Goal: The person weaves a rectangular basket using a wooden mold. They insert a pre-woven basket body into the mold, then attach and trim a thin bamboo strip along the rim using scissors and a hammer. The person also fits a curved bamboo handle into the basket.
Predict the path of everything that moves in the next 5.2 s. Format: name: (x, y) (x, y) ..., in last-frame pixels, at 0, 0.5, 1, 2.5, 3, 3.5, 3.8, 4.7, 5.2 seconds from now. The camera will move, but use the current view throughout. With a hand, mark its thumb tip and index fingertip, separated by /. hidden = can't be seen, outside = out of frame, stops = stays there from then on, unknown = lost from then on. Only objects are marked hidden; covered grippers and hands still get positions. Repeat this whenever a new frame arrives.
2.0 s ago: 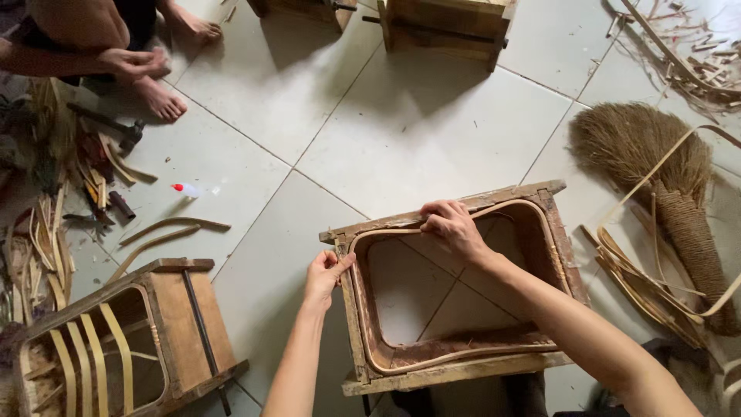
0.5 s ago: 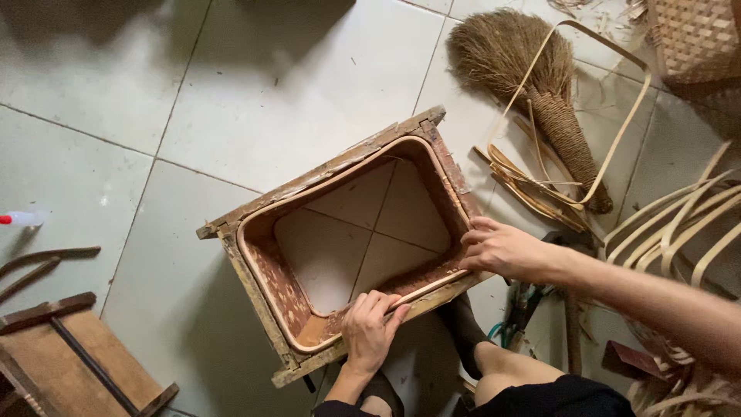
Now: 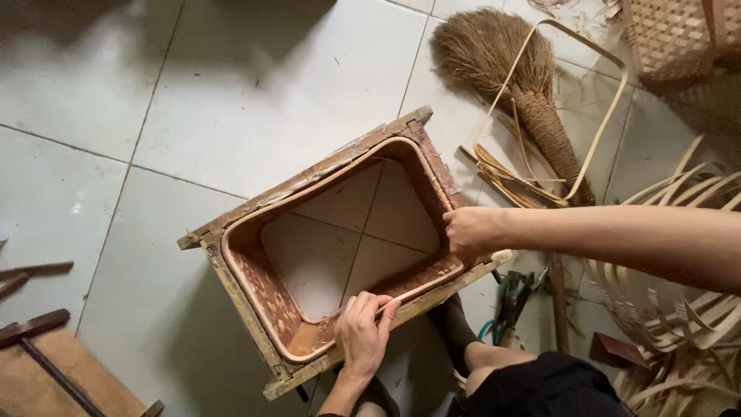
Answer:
woven bamboo basket body: hidden hidden hidden hidden outside outside outside (317, 274) (353, 261)
left hand: (397, 302)/(388, 303) (407, 330)/(391, 302) (394, 317)/(386, 299) (303, 370)/(309, 357) outside outside outside (347, 352)/(354, 327) (308, 367)/(306, 355)
right hand: (466, 256)/(477, 247) (478, 266)/(475, 251) (309, 200)/(288, 161) (450, 291)/(444, 291) unknown

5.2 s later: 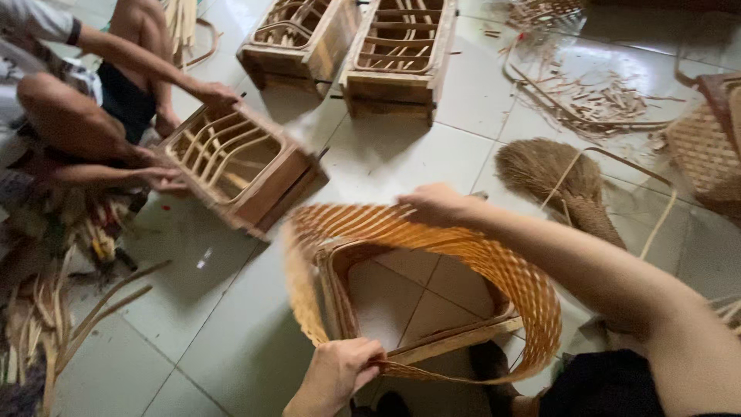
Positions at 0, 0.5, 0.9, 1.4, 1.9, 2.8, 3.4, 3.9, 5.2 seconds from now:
woven bamboo basket body: (423, 292) (413, 275) (410, 268) (417, 272) (386, 265) (378, 262) (365, 263) (398, 284) (419, 289)
left hand: (375, 370)/(377, 358) (349, 341)/(356, 326) (348, 351)/(361, 330) (440, 410)/(450, 398) (386, 299)/(395, 293) (355, 262)/(362, 248) (162, 327)/(162, 301) (276, 326)/(276, 302) (384, 309)/(359, 277)
right hand: (406, 216)/(400, 213) (436, 209)/(435, 207) (448, 212)/(439, 195) (387, 162)/(394, 124) (386, 219)/(378, 221) (387, 256)/(373, 260) (377, 257)/(374, 259) (422, 284)/(408, 278) (407, 293)/(409, 292)

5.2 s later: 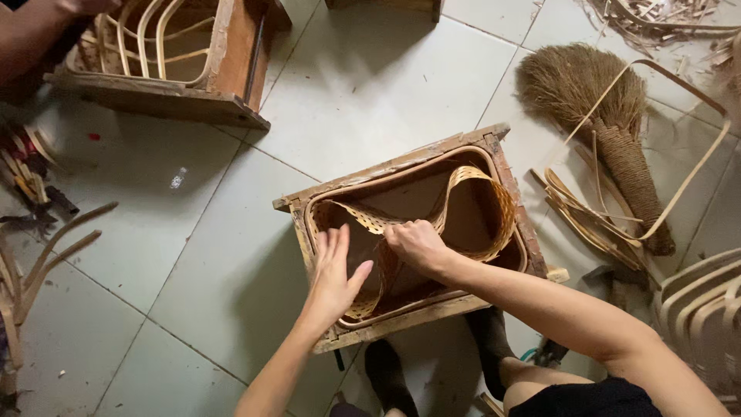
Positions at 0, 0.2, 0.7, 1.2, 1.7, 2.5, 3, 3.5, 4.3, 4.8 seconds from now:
left hand: (371, 260)/(340, 223) (390, 255)/(378, 224) (387, 246)/(389, 237) (397, 239)/(397, 236) (395, 240)/(395, 236) (405, 258)/(404, 244) (320, 211)/(312, 185) (336, 222)/(322, 184) (432, 289)/(439, 282) (462, 321)/(435, 285)
right hand: (397, 237)/(399, 236) (404, 244)/(404, 237) (494, 212)/(511, 170) (489, 236)/(478, 205) (493, 246)/(485, 213) (484, 225)/(480, 196) (389, 208)/(380, 201) (415, 201)/(403, 186) (477, 168)/(474, 125) (412, 274)/(413, 275)

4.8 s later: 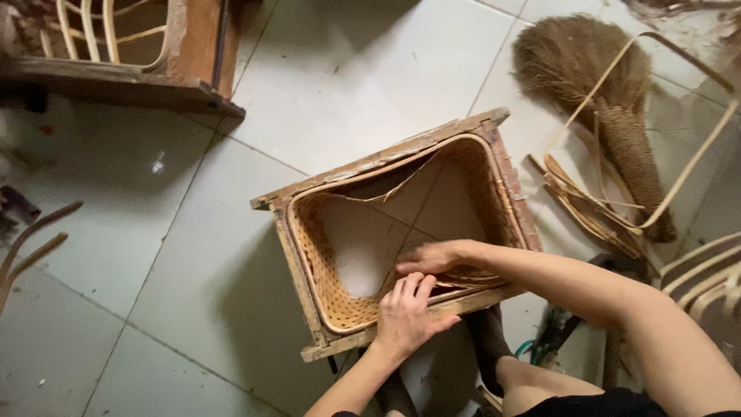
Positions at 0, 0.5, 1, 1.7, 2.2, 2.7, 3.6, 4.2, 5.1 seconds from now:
left hand: (456, 317)/(428, 280) (385, 314)/(377, 272) (321, 359)/(327, 306) (334, 316)/(340, 295) (397, 179)/(376, 142) (385, 200)/(376, 144) (371, 204)/(367, 147) (376, 195)/(364, 152) (434, 339)/(431, 292)
right hand: (403, 268)/(405, 267) (412, 288)/(400, 279) (413, 302)/(402, 291) (410, 297)/(404, 290) (383, 199)/(387, 204) (378, 221)/(378, 218) (428, 175)/(423, 171) (391, 222)/(376, 214) (411, 303)/(402, 296)

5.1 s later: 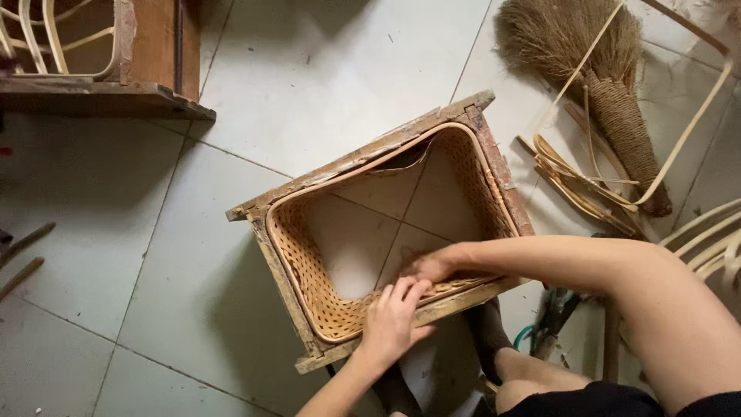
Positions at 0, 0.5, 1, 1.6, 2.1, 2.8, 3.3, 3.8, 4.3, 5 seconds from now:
pale rectangular bamboo hoop: (634, 102) (634, 102) (634, 102) (580, 24) (510, 62) (518, 61) (389, 153) (401, 209) (402, 222) (406, 222)
left hand: (431, 332)/(425, 285) (419, 332)/(424, 294) (430, 321)/(420, 268) (408, 194)/(386, 144) (415, 154)/(389, 123) (411, 158)/(396, 118) (418, 221)/(435, 210) (433, 271)/(445, 262) (438, 278)/(444, 267) (436, 275)/(441, 267)
right hand: (407, 295)/(398, 288) (398, 295)/(399, 289) (553, 165)/(566, 146) (548, 103)/(546, 102) (468, 139)/(467, 92) (469, 110)/(473, 96) (606, 151)/(564, 162) (482, 123)/(471, 107) (419, 152)/(423, 147) (405, 153)/(415, 147)

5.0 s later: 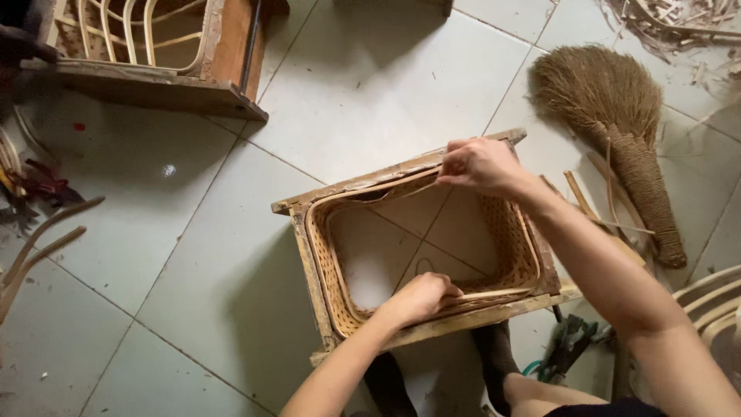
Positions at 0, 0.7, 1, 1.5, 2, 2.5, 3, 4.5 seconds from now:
rectangular wooden mold: (423, 248) (423, 248) (423, 248) (423, 248) (423, 248) (413, 259) (412, 262) (409, 268)
woven bamboo basket body: (424, 250) (424, 250) (424, 250) (424, 250) (424, 250) (416, 262) (414, 265) (410, 270)
pale rectangular bamboo hoop: (431, 246) (419, 246) (419, 241) (416, 245) (412, 246) (410, 250) (409, 252) (407, 258)
left hand: (453, 302)/(458, 295) (433, 291)/(433, 282) (395, 240)/(398, 224) (376, 223)/(380, 212) (385, 227)/(385, 220) (385, 244)/(381, 241) (385, 250)/(379, 246) (371, 341)/(367, 337)
right hand: (440, 181)/(449, 177) (503, 187)/(491, 177) (502, 194)/(484, 178) (493, 231)/(494, 211) (492, 236)/(485, 213) (488, 240)/(483, 220) (486, 243)/(476, 221) (433, 312)/(439, 308)

